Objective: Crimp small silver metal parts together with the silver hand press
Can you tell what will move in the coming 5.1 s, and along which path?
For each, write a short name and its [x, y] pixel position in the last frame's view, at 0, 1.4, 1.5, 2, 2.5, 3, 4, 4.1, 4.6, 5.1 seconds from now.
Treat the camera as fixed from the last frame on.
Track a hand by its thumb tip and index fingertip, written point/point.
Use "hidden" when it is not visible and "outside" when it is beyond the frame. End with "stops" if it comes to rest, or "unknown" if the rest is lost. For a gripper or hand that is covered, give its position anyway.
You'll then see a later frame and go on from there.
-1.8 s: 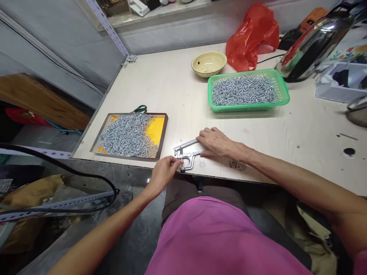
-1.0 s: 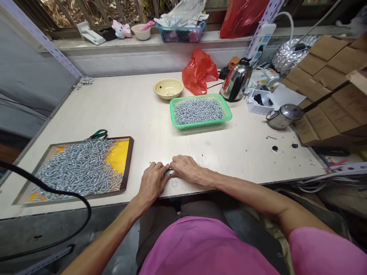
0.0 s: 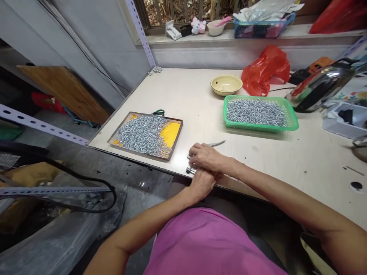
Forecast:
silver hand press: [195, 164] [197, 162] [197, 162] [200, 160] [200, 162] [200, 163] [200, 161] [205, 161] [209, 160] [208, 158]
left hand: [220, 176]/[221, 169] [161, 125]/[165, 128] [165, 126]/[167, 128] [194, 161]/[191, 165] [193, 167]/[190, 170] [195, 170]/[188, 172] [199, 166]/[197, 164] [205, 170]/[207, 160] [211, 168]/[210, 156] [213, 162]/[208, 155]
right hand: [195, 161]/[194, 162] [228, 164]/[223, 163] [225, 164]/[220, 163] [214, 167]/[213, 167] [215, 168]/[213, 167] [212, 170]/[213, 151] [213, 166]/[211, 155] [213, 167]/[210, 154] [215, 166]/[215, 158] [214, 161]/[214, 156]

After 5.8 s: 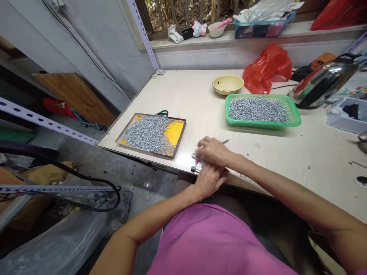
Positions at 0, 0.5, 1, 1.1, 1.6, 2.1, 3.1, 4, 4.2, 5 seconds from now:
silver hand press: [198, 160] [197, 160] [204, 159] [204, 159] [205, 157] [206, 157] [204, 160] [215, 158] [214, 158] [200, 154]
small silver metal part: hidden hidden hidden hidden [196, 156] [196, 159] [197, 164] hidden hidden hidden
left hand: [229, 180]/[227, 168] [226, 174]/[227, 163] [167, 129]/[168, 131] [167, 128]/[168, 131] [197, 155]/[195, 157] [198, 157]/[195, 159] [200, 167]/[194, 168] [215, 167]/[217, 149] [217, 165]/[214, 153] [217, 167]/[217, 154]
right hand: [202, 156]/[201, 155] [183, 155]/[183, 157] [261, 113]/[261, 106] [251, 129]/[250, 121] [222, 164]/[220, 163] [223, 163]/[221, 164] [217, 168]/[214, 145] [221, 168]/[223, 153] [219, 164]/[221, 157] [219, 152]/[219, 148]

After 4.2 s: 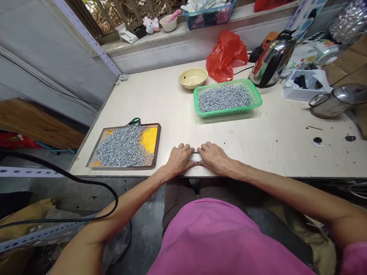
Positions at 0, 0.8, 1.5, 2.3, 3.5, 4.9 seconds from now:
silver hand press: [194, 157] [180, 156] [178, 165] [186, 159] stops
left hand: [198, 163]/[193, 152] [198, 166]/[195, 153] [195, 171]/[201, 159] [194, 161]/[198, 160] [139, 137]/[143, 139] [180, 163]/[179, 168]
right hand: [199, 162]/[200, 154] [197, 150]/[197, 146] [171, 166]/[173, 167] [164, 147]/[163, 149] [201, 163]/[199, 163] [203, 155]/[203, 158]

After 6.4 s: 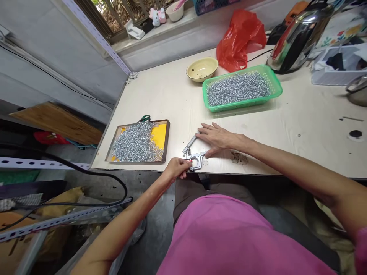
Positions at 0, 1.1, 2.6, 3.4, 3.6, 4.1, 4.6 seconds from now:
silver hand press: [195, 155] [203, 148] [189, 156] [192, 156] stops
left hand: [193, 163]/[189, 170] [204, 157]/[201, 140] [220, 168]/[218, 158] [155, 135]/[157, 133] [152, 130]/[154, 130] [152, 130]/[155, 133] [174, 146]/[174, 146]
right hand: [206, 157]/[197, 137] [213, 156]/[207, 141] [186, 159]/[188, 158] [228, 92]/[226, 88] [224, 111]/[218, 105] [212, 137]/[208, 134] [205, 156]/[202, 155]

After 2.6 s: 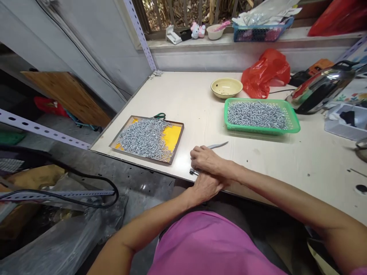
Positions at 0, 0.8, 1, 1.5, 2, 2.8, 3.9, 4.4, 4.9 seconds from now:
silver hand press: [198, 164] [201, 165] [201, 165] [201, 165] [202, 162] [202, 163] [201, 164] [211, 163] [213, 160]
small silver metal part: hidden hidden hidden hidden [188, 154] [196, 165] [194, 170] hidden hidden
left hand: [228, 185]/[227, 175] [170, 135]/[172, 133] [167, 129]/[168, 129] [168, 129]/[169, 133] [188, 151]/[187, 151] [198, 167]/[193, 170] [196, 170]/[190, 176] [211, 171]/[214, 156] [214, 163]/[210, 161]
right hand: [195, 166]/[197, 167] [256, 115]/[252, 111] [247, 131]/[241, 124] [230, 152]/[225, 149] [217, 169]/[213, 167] [217, 168]/[215, 168] [214, 169]/[212, 156] [217, 173]/[215, 156] [218, 161]/[219, 163]

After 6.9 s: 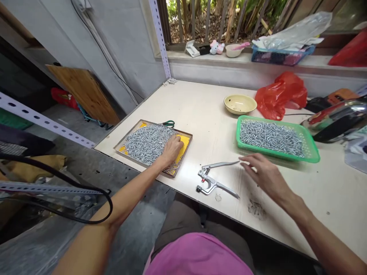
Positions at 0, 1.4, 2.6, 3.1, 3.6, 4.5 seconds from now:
silver hand press: [210, 180] [213, 181] [212, 180] [220, 180] [225, 181] [210, 179]
left hand: [181, 145]/[182, 148] [206, 186]/[202, 190] [205, 183]/[199, 185] [218, 191]/[224, 176] [224, 188]/[226, 177] [244, 212]/[242, 195]
right hand: [245, 164]/[240, 160] [230, 190]/[224, 186] [226, 187]/[225, 171] [226, 188]/[224, 172] [229, 188]/[231, 182] [235, 162]/[235, 161]

